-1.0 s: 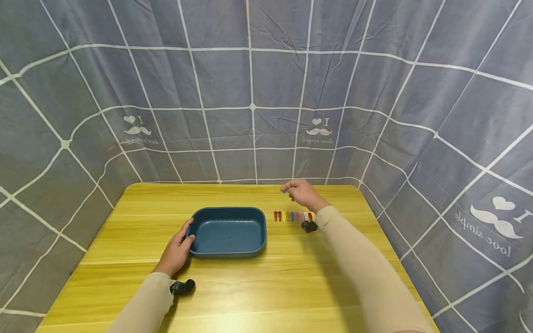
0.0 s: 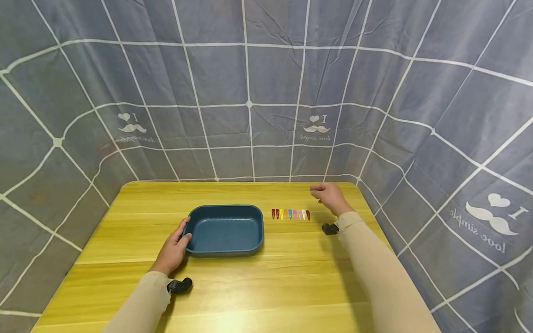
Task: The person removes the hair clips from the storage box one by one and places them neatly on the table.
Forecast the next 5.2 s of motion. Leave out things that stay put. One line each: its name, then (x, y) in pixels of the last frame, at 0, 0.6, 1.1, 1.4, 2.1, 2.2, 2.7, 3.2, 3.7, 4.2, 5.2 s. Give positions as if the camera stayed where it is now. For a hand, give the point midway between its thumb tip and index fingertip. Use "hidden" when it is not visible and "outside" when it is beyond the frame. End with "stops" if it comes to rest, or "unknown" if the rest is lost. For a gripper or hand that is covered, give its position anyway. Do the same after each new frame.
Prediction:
light blue hair clip: (313, 191) (316, 204) (314, 213) stops
right hand: (307, 191) (313, 202) (311, 210) stops

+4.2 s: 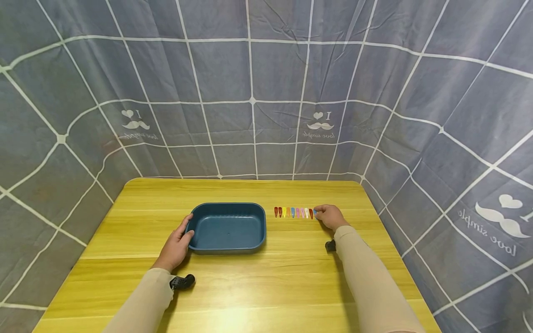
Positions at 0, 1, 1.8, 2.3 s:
left hand: (188, 221) (189, 221) (189, 221) (174, 222)
right hand: (313, 213) (314, 210) (321, 202) (325, 203)

